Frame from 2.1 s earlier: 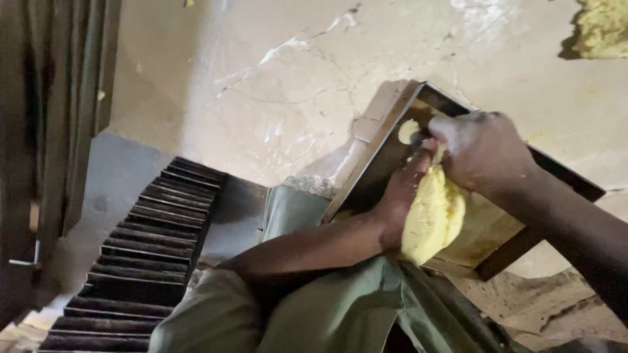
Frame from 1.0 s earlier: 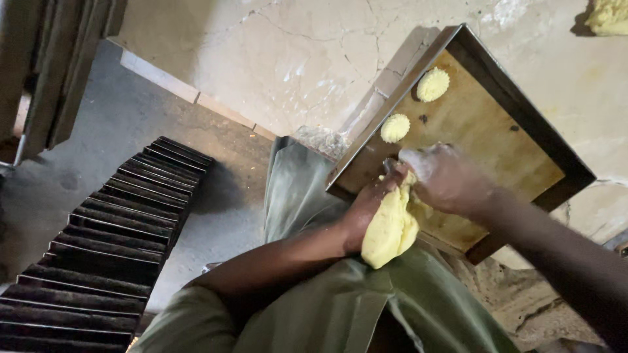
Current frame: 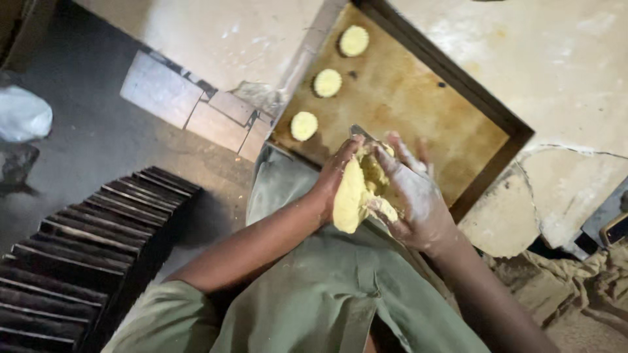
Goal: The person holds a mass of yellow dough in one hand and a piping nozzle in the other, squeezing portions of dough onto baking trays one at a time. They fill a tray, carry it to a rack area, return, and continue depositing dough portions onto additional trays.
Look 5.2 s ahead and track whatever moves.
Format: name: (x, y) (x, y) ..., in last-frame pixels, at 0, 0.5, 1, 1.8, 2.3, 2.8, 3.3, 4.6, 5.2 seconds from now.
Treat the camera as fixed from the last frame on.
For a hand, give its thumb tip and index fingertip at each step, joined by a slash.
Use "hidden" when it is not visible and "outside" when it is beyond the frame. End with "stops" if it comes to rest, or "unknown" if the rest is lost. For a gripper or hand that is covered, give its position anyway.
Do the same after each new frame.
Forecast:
yellow dough mass: (355, 191) (366, 184) (408, 164) (390, 196) (371, 213) (365, 224) (404, 214) (417, 199) (399, 230)
metal piping nozzle: (359, 133) (384, 127) (411, 108) (381, 143) (373, 162) (352, 169) (412, 158) (414, 150) (399, 181)
left hand: (359, 139)/(381, 149) (392, 136)/(402, 152) (414, 118)/(420, 130) (391, 146)/(402, 157) (380, 163)/(389, 179) (355, 173)/(364, 192) (414, 164)/(426, 176) (420, 158)/(424, 171) (405, 182)/(413, 195)
right hand: (370, 205)/(381, 149) (422, 176)/(438, 136) (438, 116)/(436, 121) (402, 146)/(398, 146) (393, 158)/(385, 153) (355, 171)/(365, 168) (441, 183)/(456, 149) (442, 166)/(433, 151) (427, 182)/(417, 169)

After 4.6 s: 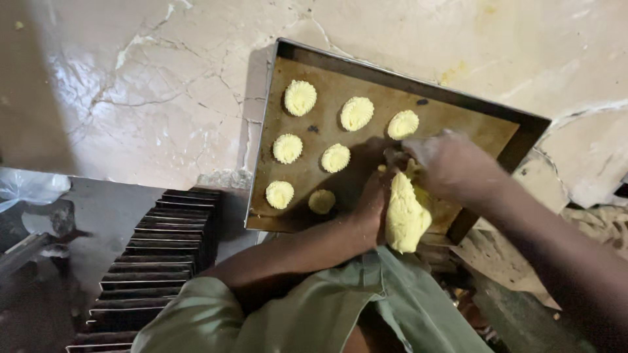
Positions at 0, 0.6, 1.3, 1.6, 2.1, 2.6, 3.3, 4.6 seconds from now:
yellow dough mass: (405, 214) (395, 242) (385, 260) (416, 233) (428, 222) (460, 196) (427, 237) (429, 251)
metal piping nozzle: (392, 157) (385, 190) (372, 211) (416, 180) (433, 172) (441, 141) (415, 184) (434, 208)
left hand: (400, 167)/(409, 177) (391, 191)/(403, 200) (373, 216)/(384, 206) (415, 190)/(431, 188) (448, 181)/(447, 184) (453, 149)/(462, 160) (424, 190)/(435, 200) (434, 217)/(459, 220)
right hand: (427, 169)/(415, 150) (413, 193)/(401, 177) (398, 226)/(390, 208) (437, 218)/(448, 181) (456, 195)/(451, 171) (451, 142)/(456, 140) (431, 185)/(429, 174) (450, 272)/(462, 217)

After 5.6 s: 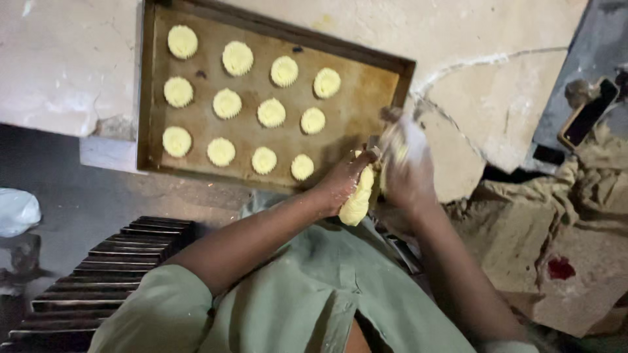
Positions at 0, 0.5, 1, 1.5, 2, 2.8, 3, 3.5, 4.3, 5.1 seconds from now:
yellow dough mass: (358, 196) (364, 183) (394, 170) (393, 185) (377, 212) (375, 226) (358, 207) (431, 246) (250, 166) (336, 197)
metal piping nozzle: (373, 144) (369, 137) (376, 121) (372, 143) (366, 166) (348, 181) (340, 169) (447, 156) (283, 120) (353, 154)
left hand: (374, 153)/(382, 161) (374, 144)/(382, 154) (382, 119)/(404, 132) (377, 147)/(386, 155) (374, 165)/(388, 179) (356, 184)/(370, 186) (345, 172)/(366, 177) (423, 200)/(450, 146) (273, 118)/(304, 148) (356, 167)/(360, 174)
right hand: (389, 133)/(387, 114) (392, 151)/(390, 137) (389, 127)/(391, 116) (399, 145)/(385, 129) (363, 174)/(364, 155) (358, 184)/(360, 179) (365, 212)/(353, 174) (427, 182)/(458, 143) (308, 149)/(326, 97) (383, 145)/(385, 138)

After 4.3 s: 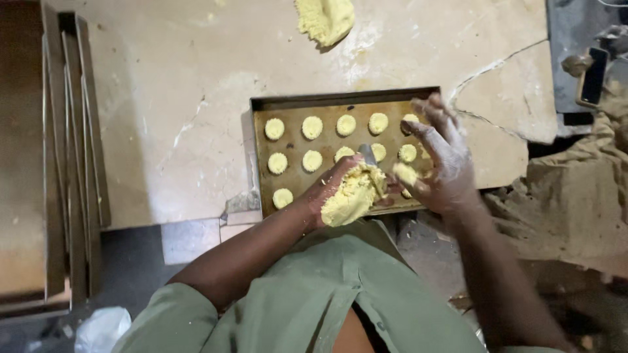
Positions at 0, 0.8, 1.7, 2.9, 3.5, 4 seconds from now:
yellow dough mass: (351, 196) (416, 207) (326, 216) (395, 338) (382, 330) (281, 272)
metal piping nozzle: (367, 155) (415, 169) (348, 189) (411, 323) (396, 311) (297, 238)
rectangular metal baking tray: (348, 152) (348, 152) (329, 154) (320, 312) (343, 318) (343, 318)
left hand: (361, 155)/(387, 170) (423, 177)/(426, 184) (343, 188)/(358, 211) (411, 334)/(395, 327) (398, 324)/(382, 313) (298, 253)/(310, 255)
right hand: (399, 164)/(408, 123) (440, 153)/(437, 148) (426, 174)/(437, 177) (350, 342)/(345, 342) (385, 294)/(376, 295) (323, 238)/(327, 234)

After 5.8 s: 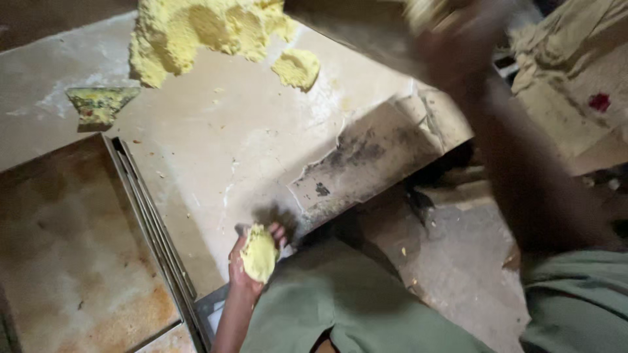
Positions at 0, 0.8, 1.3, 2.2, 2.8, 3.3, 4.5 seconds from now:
yellow dough mass: (259, 254) (356, 205) (362, 192) (350, 170) (364, 193) (379, 207) (393, 188)
metal piping nozzle: hidden (332, 183) (339, 171) (319, 162) (329, 185) (345, 200) (365, 172)
rectangular metal baking tray: (368, 27) (365, 161) (356, 150) stops
left hand: (242, 232)/(267, 222) (339, 183)/(354, 182) (348, 168)/(354, 168) (323, 155)/(340, 158) (333, 179)/(349, 180) (350, 195)/(365, 195) (369, 174)/(381, 173)
right hand: (450, 30)/(454, 23) (423, 113)/(427, 107) (360, 166)/(344, 159) (326, 154)/(328, 154) (338, 178)/(339, 175) (359, 192)/(352, 192) (376, 164)/(363, 157)

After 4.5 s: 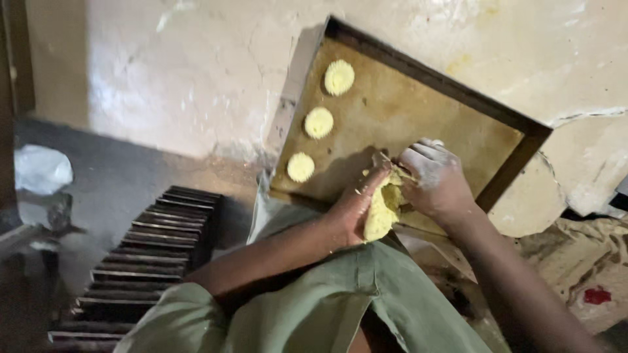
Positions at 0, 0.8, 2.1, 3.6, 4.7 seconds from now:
yellow dough mass: (383, 208) (399, 186) (380, 231) (423, 238) (433, 245)
metal piping nozzle: (381, 160) (388, 130) (370, 186) (440, 203) hidden
left hand: (382, 169)/(394, 178) (397, 136)/(405, 151) (382, 186)/(390, 190) (434, 207)/(450, 214) (466, 221)/(471, 222)
right hand: (399, 174)/(399, 152) (412, 128)/(409, 128) (389, 210)/(379, 188) (467, 244)/(533, 206) (449, 249)/(500, 197)

